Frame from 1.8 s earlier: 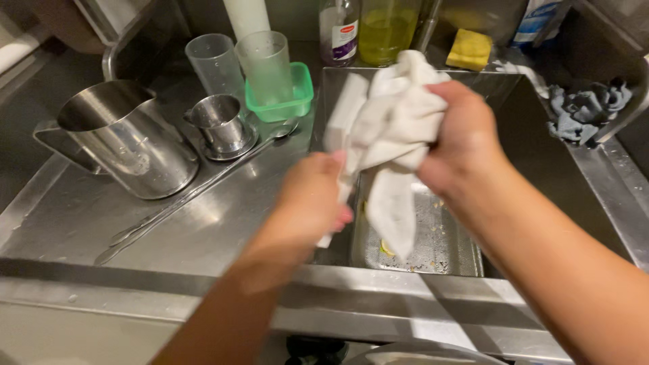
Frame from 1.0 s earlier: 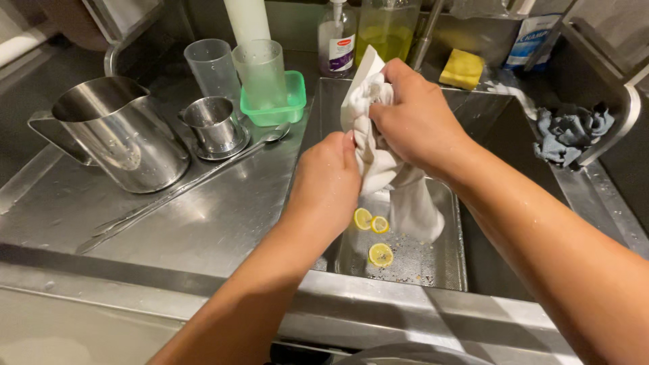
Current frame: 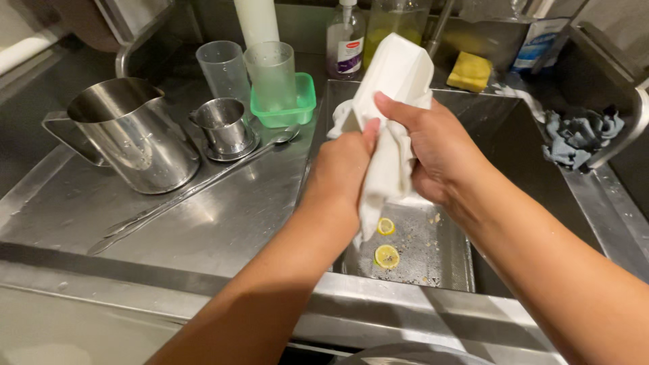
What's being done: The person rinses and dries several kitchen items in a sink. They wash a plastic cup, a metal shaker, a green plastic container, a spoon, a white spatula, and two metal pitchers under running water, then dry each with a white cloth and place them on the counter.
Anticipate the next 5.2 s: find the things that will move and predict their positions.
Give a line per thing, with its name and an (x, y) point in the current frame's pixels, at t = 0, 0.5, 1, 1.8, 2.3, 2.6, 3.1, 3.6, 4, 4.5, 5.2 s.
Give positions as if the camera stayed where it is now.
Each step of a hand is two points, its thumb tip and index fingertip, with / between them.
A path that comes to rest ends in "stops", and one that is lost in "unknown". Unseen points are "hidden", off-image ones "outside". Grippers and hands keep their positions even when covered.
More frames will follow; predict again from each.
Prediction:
white cloth: (383, 167) (543, 179) outside outside (475, 169) (381, 174) (392, 122) (451, 111) (471, 121) (456, 171) (427, 170)
white plastic scoop: (393, 86) (582, 106) outside hidden hidden hidden hidden hidden hidden hidden hidden
round perforated metal filter disc: hidden hidden hidden hidden hidden hidden (296, 79) (441, 123) (424, 93) (463, 94) (399, 106)
small steel filter cup with flange: (225, 129) (225, 129) (225, 129) (225, 129) (225, 129) (225, 129) (225, 129) (225, 129) (225, 129) (225, 129) (231, 113)
left hand: (386, 118)/(382, 159) (560, 162)/(524, 175) outside outside (312, 89)/(302, 84) (258, 129)/(236, 122) (285, 72)/(288, 63) (418, 116)/(430, 111) (422, 83)/(429, 90) (434, 76)/(446, 85) (252, 132)/(235, 122)
right hand: (393, 81)/(376, 89) (624, 113)/(533, 113) outside outside (516, 75)/(474, 91) (407, 94)/(379, 111) (422, 62)/(394, 65) (431, 51)/(432, 69) (513, 17)/(451, 48) (503, 38)/(460, 60) (411, 103)/(409, 114)

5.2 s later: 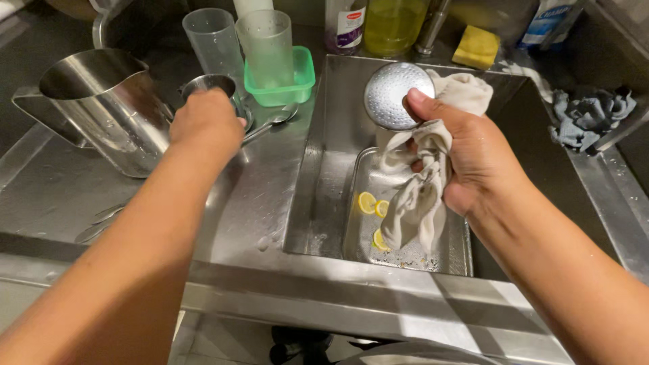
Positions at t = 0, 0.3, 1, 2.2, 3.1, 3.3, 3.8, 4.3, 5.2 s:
white cloth: (426, 167) (421, 174) outside hidden (447, 191) (453, 140) (410, 120) (385, 181) (373, 177)
round perforated metal filter disc: (399, 95) (405, 93) outside hidden hidden hidden hidden hidden hidden
small steel filter cup with flange: (213, 96) (232, 78) outside hidden (414, 116) (412, 122) (366, 137) (385, 109) (362, 157)
left hand: (237, 117)/(218, 105) (240, 79)/(239, 65) outside outside (367, 110)/(389, 114) (344, 104)/(387, 133) (334, 101)/(377, 127) (377, 78)/(379, 102) (362, 115)/(367, 147)
right hand: (412, 93)/(409, 105) (429, 96)/(419, 115) outside unknown

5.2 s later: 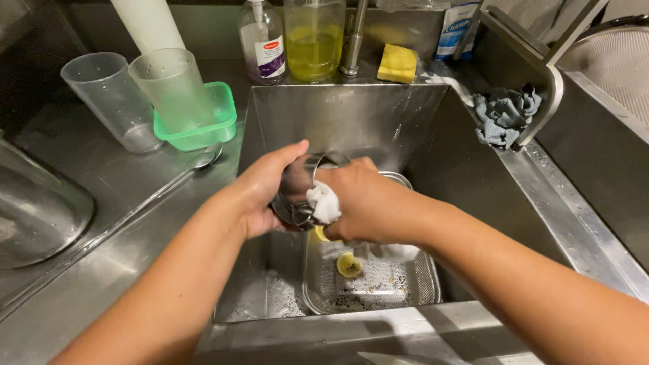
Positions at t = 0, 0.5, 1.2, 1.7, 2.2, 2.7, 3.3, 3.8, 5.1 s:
white cloth: (327, 205) (376, 194) (349, 256) (421, 225) (475, 239) outside outside outside (330, 222)
small steel filter cup with flange: (307, 189) (314, 163) (334, 179) (302, 137) (437, 127) outside outside stops
pair of long metal spoons: (112, 229) (112, 229) (112, 229) (112, 229) (112, 229) hidden hidden hidden (163, 198)
left hand: (304, 141)/(316, 172) (278, 133)/(301, 164) (302, 161)/(315, 165) (275, 141)/(289, 151) (393, 89)/(386, 121) outside outside outside (155, 204)/(151, 198)
right hand: (327, 228)/(310, 196) (363, 140)/(357, 128) (378, 138)/(334, 172) (389, 168)/(367, 181) (442, 189)/(423, 184) outside outside outside (331, 163)/(312, 175)

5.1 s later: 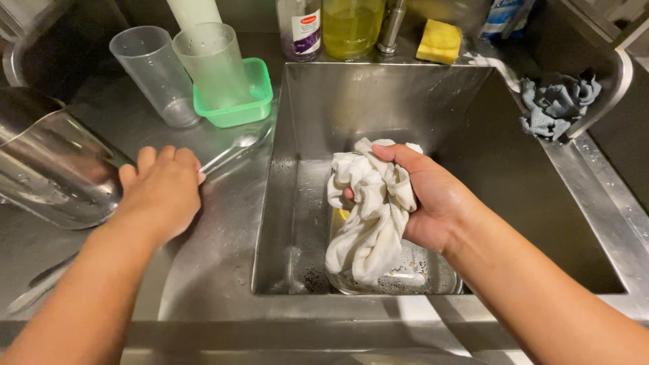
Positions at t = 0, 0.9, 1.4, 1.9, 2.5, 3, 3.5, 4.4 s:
white cloth: (370, 208) (573, 148) (606, 117) (555, 145) (505, 183) (620, 237) outside outside
pair of long metal spoons: (203, 172) (584, 138) (600, 130) (565, 157) (627, 102) outside outside hidden
left hand: (196, 178)/(192, 172) (510, 150)/(502, 161) (524, 139)/(521, 152) (488, 180)/(471, 209) (539, 88)/(536, 107) outside/(641, 87) outside outside
right hand: (376, 147)/(354, 159) (578, 63)/(555, 84) (618, 41)/(592, 57) (587, 85)/(557, 90) (498, 150)/(488, 142) (648, 182)/(607, 169) outside outside

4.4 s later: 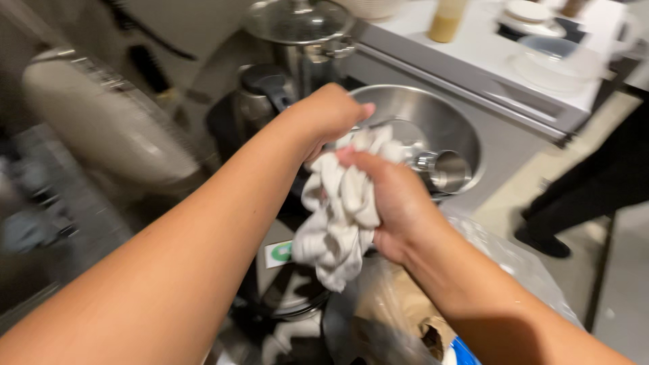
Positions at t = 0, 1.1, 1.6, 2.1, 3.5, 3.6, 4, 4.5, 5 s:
white cloth: (340, 208) outside hidden outside outside outside outside outside outside
left hand: (370, 111)/(358, 124) outside unknown
right hand: (341, 156)/(324, 159) outside unknown

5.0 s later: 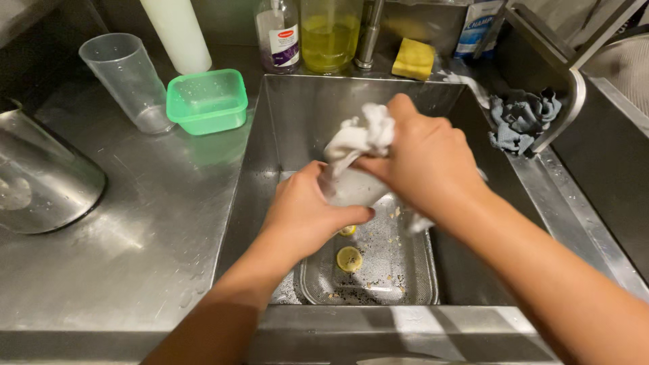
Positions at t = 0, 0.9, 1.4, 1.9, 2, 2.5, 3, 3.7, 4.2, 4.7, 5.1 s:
white cloth: (363, 147) outside outside outside outside (361, 170) (333, 104) (407, 154) (365, 159) (365, 155) (354, 173)
frosted clear plastic cup: (350, 182) outside outside hidden hidden hidden hidden hidden hidden hidden hidden
tall clear plastic cup: (128, 84) hidden hidden hidden hidden (100, 76) (306, 122) (330, 161) (321, 163) (309, 174) (314, 183)
left hand: (371, 216)/(342, 181) outside outside outside outside (138, 84)/(74, 77) (286, 62)/(326, 91) (346, 202)/(329, 145) (339, 201)/(324, 141) (336, 210)/(333, 151) (344, 213)/(344, 169)
right hand: (366, 152)/(385, 114) outside outside outside outside (399, 99)/(350, 109) (332, 118)/(333, 93) (371, 134)/(369, 144) (358, 154)/(349, 133) (369, 152)/(362, 121) (356, 167)/(336, 159)

